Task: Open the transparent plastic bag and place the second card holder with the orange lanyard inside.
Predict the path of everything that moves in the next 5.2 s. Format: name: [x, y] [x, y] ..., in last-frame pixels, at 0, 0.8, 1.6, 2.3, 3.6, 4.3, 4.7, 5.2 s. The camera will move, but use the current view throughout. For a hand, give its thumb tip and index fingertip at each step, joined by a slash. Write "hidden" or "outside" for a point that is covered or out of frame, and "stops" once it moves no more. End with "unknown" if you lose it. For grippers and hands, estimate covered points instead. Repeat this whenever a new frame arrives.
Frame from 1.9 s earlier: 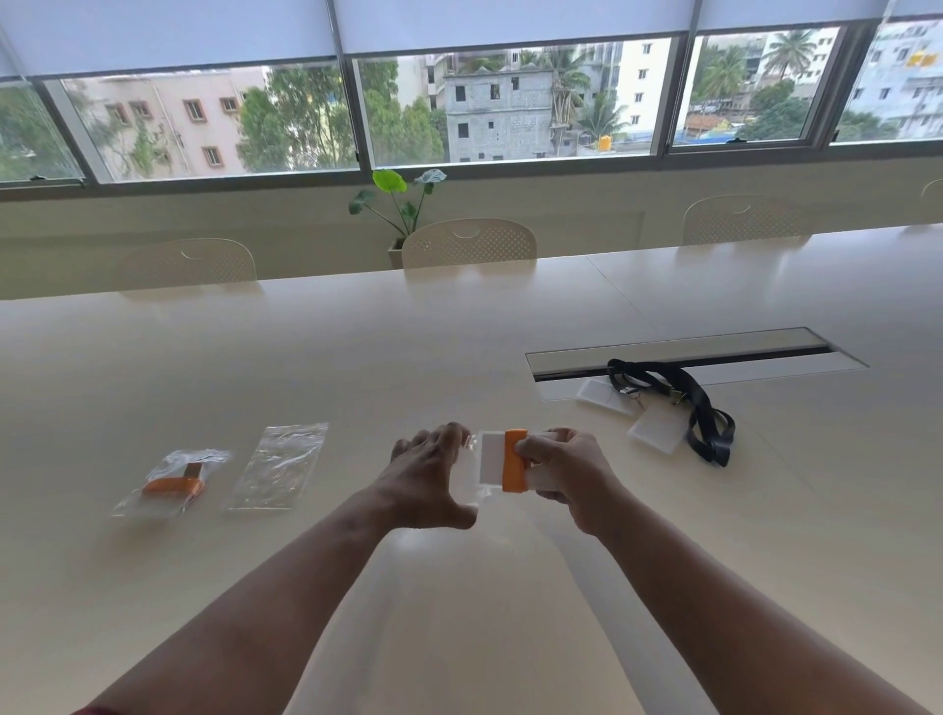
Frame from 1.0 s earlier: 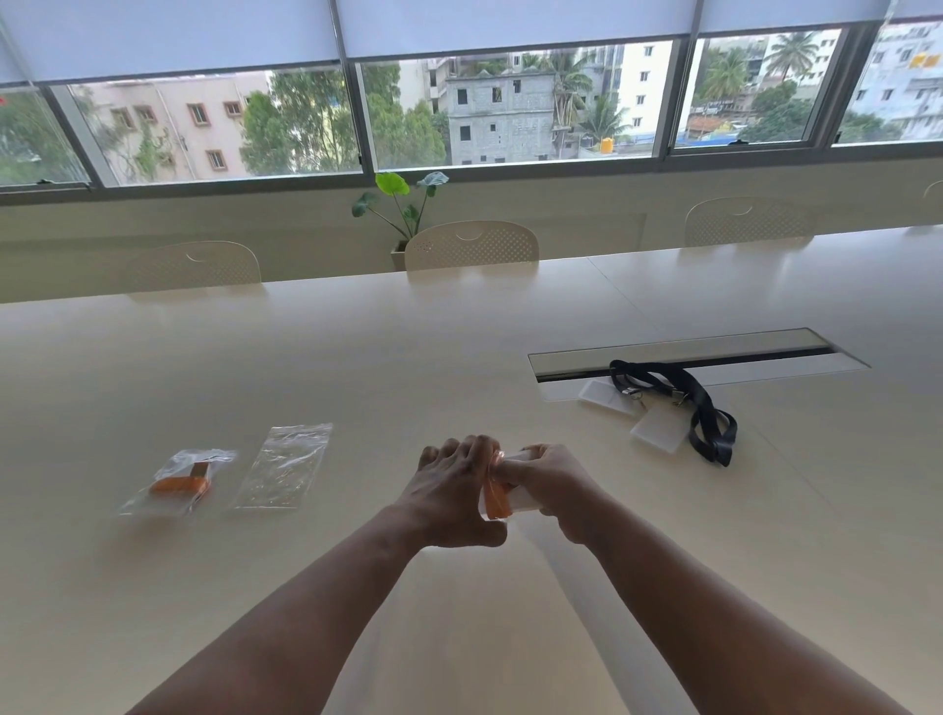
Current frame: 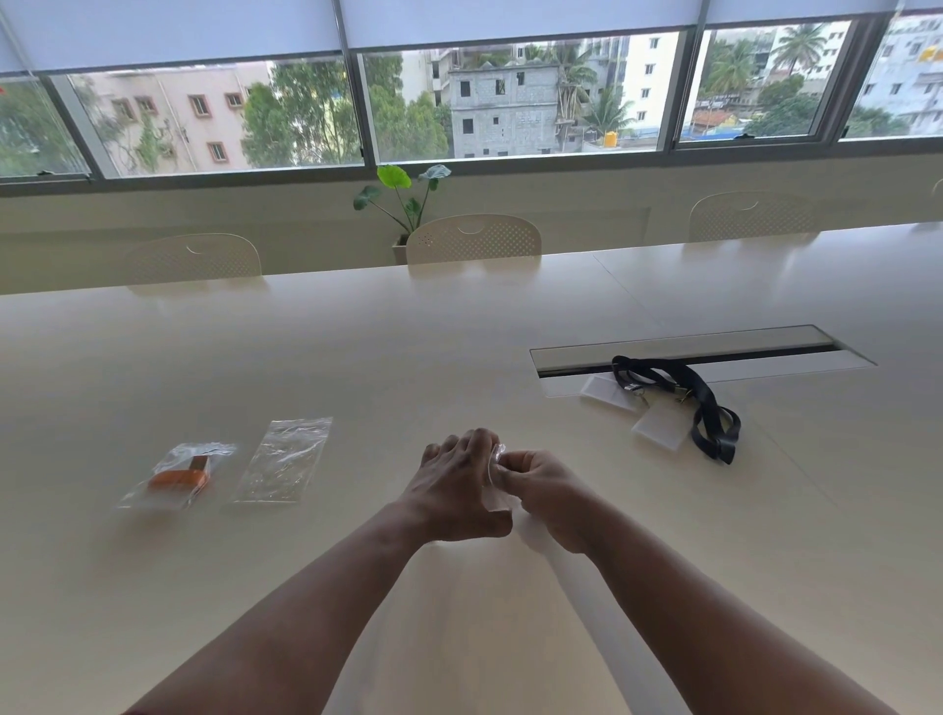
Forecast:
card holder with orange lanyard: hidden hidden [470, 528] [475, 542] [478, 539] [479, 543] stops
transparent plastic bag: [495, 464] [489, 473] [467, 525] [475, 541] [478, 537] [477, 540] stops
left hand: [509, 520]/[494, 459] [507, 508]/[486, 458] [491, 502]/[480, 453] [479, 487]/[472, 492] stops
right hand: [485, 468]/[476, 483] [483, 466]/[480, 483] [494, 479]/[489, 480] [496, 490]/[493, 483] [503, 485]/[506, 489] [498, 487]/[501, 491] [493, 489]/[496, 497] [494, 497]/[498, 499]

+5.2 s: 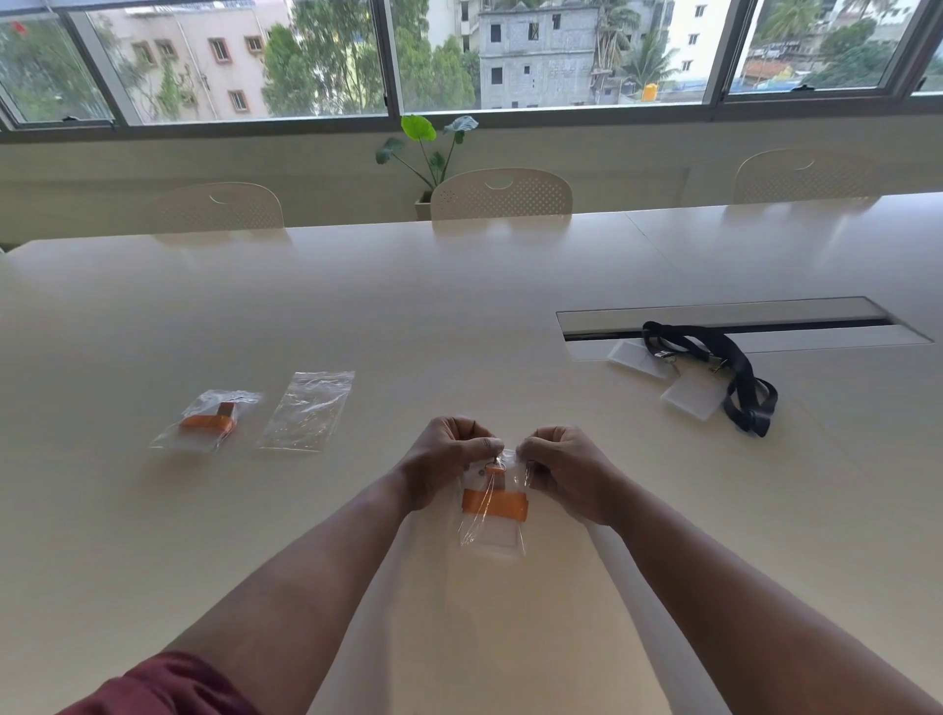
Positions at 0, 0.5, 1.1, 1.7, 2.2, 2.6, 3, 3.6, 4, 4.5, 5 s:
card holder with orange lanyard: [495, 504] [497, 509] [497, 504] [495, 503] [499, 507] [499, 504] [499, 501] [500, 484] stops
transparent plastic bag: [494, 503] [496, 507] [495, 503] [495, 501] [499, 504] [499, 502] [498, 498] [498, 478] [495, 481] stops
left hand: [502, 446]/[498, 453] [503, 451]/[500, 458] [503, 448]/[496, 454] [501, 447]/[495, 452] [506, 449]/[500, 457] [506, 448]/[500, 454] [501, 441]/[499, 441] [487, 425]/[490, 439] [481, 429]/[485, 436] [487, 428]/[488, 439] [490, 434]/[483, 442]
right hand: [516, 457]/[521, 459] [517, 457]/[521, 460] [512, 452]/[517, 456] [520, 444]/[528, 453] [507, 453]/[511, 462] [505, 449]/[505, 456] [510, 448]/[509, 454] [524, 439]/[524, 450] stops

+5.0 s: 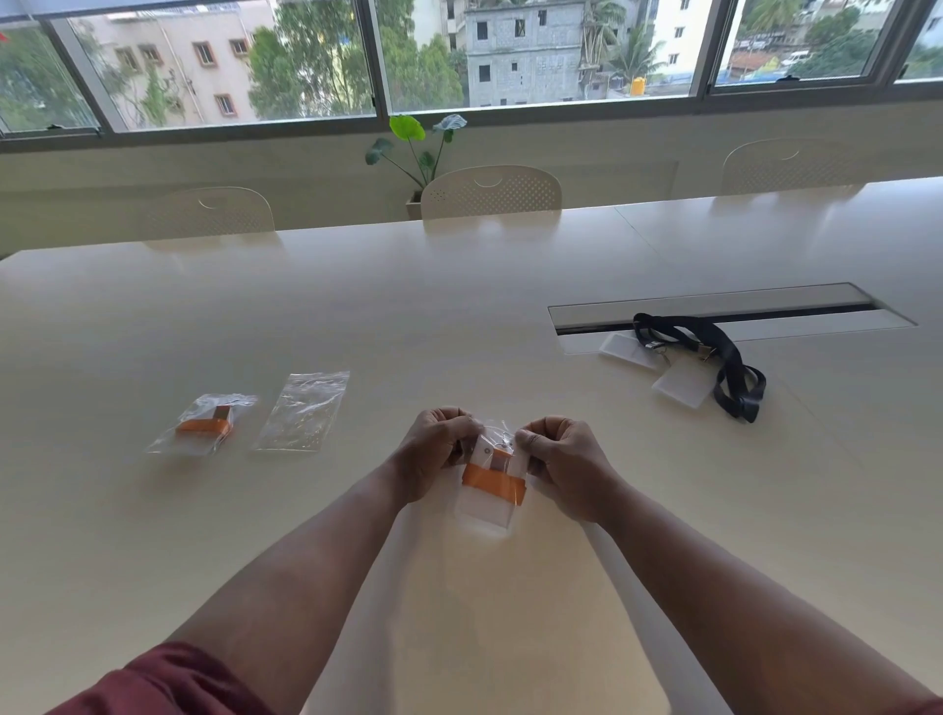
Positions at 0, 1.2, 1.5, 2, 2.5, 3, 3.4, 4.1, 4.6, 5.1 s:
left hand: [484, 429]/[478, 437] [492, 438]/[486, 443] [492, 438]/[485, 443] [499, 443]/[488, 447] [496, 442]/[488, 445] [492, 439]/[483, 446] [486, 430]/[477, 439] [467, 417]/[469, 431] [471, 412]/[472, 427] [459, 444]/[458, 439]
right hand: [517, 435]/[517, 445] [511, 440]/[514, 448] [509, 442]/[512, 450] [512, 441]/[514, 449] [505, 439]/[509, 449] [508, 443]/[515, 452] [514, 438]/[519, 449] [522, 430]/[536, 451] [529, 423]/[541, 443] [514, 425]/[522, 434]

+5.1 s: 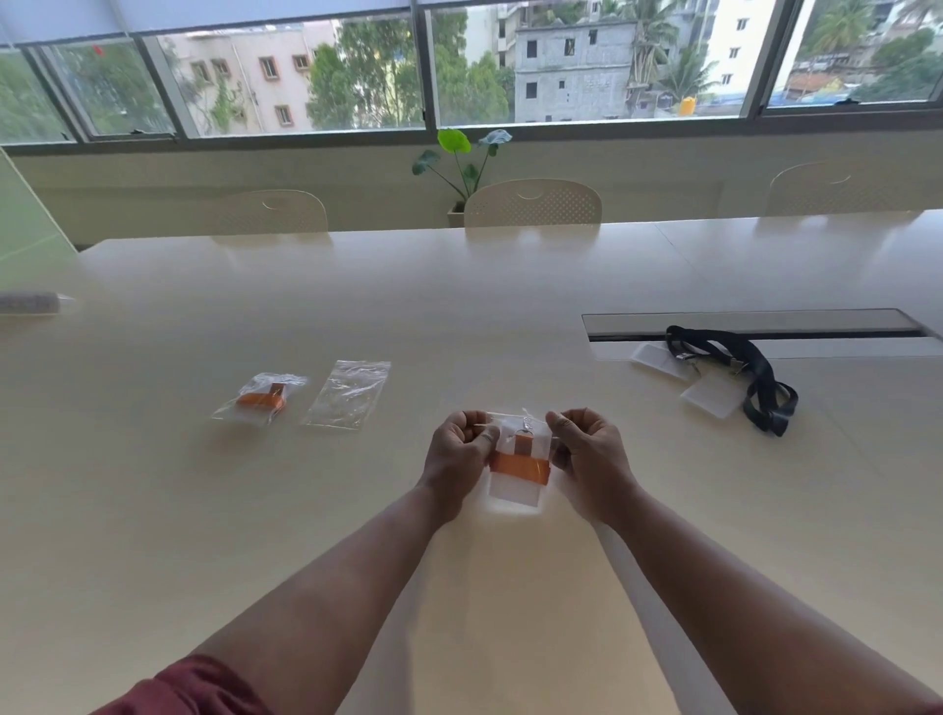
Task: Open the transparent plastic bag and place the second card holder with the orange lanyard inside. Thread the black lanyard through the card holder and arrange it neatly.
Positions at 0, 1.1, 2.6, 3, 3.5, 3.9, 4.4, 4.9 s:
card holder with orange lanyard: [519, 467] [272, 434] [231, 418] stops
transparent plastic bag: [519, 461] [270, 430] [230, 415] stops
left hand: [492, 431]/[491, 427] [248, 411]/[233, 390] [322, 423]/[326, 404] [326, 425]/[335, 419] [349, 430]/[361, 420] [546, 424]/[553, 412] [734, 425]/[677, 376] [724, 411]/[694, 365]
right hand: [545, 416]/[552, 427] [284, 422]/[300, 392] [362, 441]/[371, 415] [359, 441]/[370, 420] [405, 425]/[410, 411] [610, 409]/[611, 396] [756, 417]/[761, 394] [748, 421]/[767, 390]

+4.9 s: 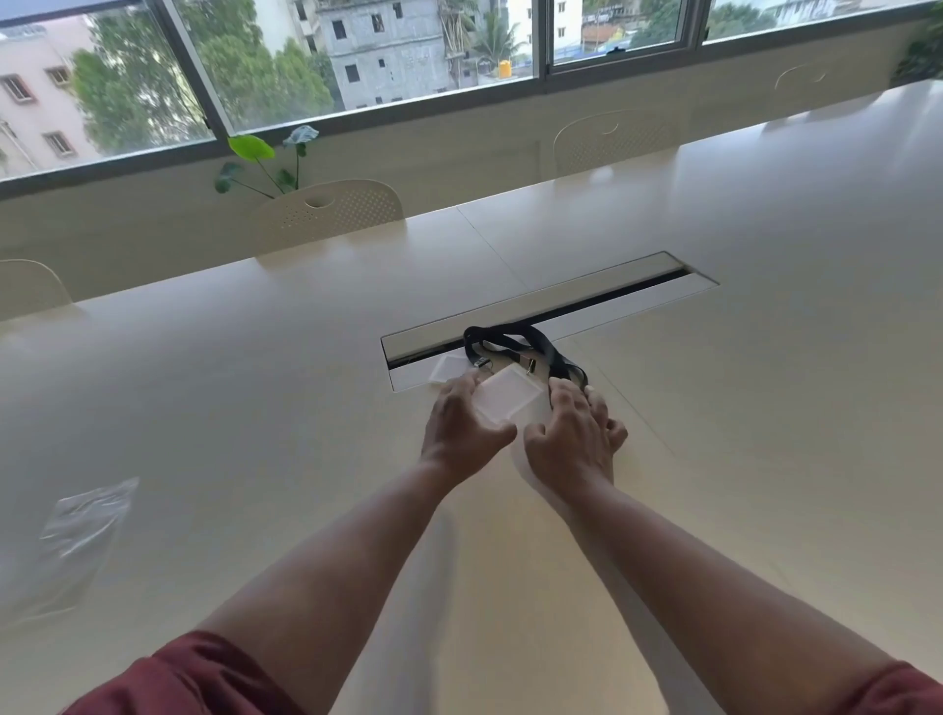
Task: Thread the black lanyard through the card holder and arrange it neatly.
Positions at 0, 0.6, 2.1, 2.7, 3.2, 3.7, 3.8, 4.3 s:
card holder with black lanyard: [505, 395] [473, 327] [203, 461] [218, 467] [202, 467] [198, 461] [189, 461] [181, 498]
left hand: [513, 424]/[478, 377] [415, 350]/[425, 331] [163, 446]/[165, 433] [172, 471]/[162, 444] [162, 480]/[150, 473] [163, 476]/[149, 465] [158, 475]/[141, 464] [168, 494]/[167, 483]
right hand: [538, 425]/[554, 382] [504, 346]/[506, 346] [219, 506]/[183, 513] [231, 480]/[224, 492] [230, 502]/[214, 509] [200, 528]/[194, 543] [190, 531]/[180, 543] [168, 463]/[146, 445]

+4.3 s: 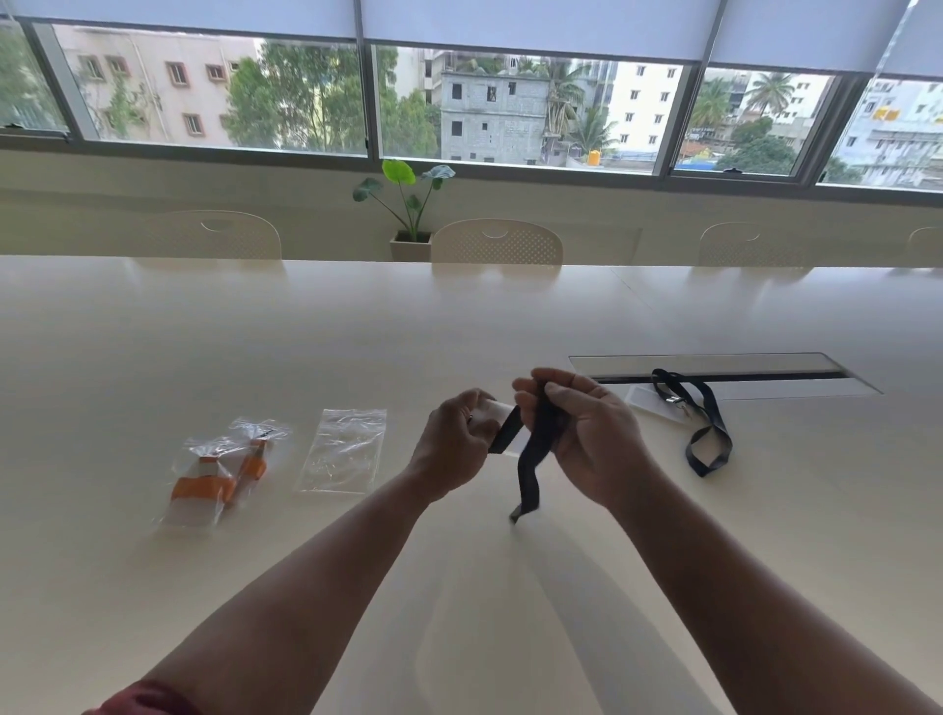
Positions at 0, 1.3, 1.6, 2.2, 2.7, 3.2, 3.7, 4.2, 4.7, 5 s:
card holder with black lanyard: [504, 427] [513, 413] [496, 408] [502, 433] [532, 471] [543, 433] [524, 413] [513, 414] [541, 440] [562, 460]
left hand: [490, 422]/[499, 413] [498, 415]/[492, 398] [481, 411]/[475, 397] [493, 428]/[500, 415] [516, 465]/[523, 444] [528, 430]/[526, 412] [511, 413]/[508, 398] [495, 416]/[502, 401] [521, 447]/[534, 444] [567, 500]/[559, 453]
right hand: [549, 394]/[534, 377] [514, 452]/[529, 437] [511, 459]/[531, 433] [523, 415]/[518, 420] [558, 420]/[554, 407] [562, 468]/[550, 467] [531, 468]/[530, 464] [519, 457]/[509, 460] [553, 438]/[525, 443] [575, 455]/[563, 457]

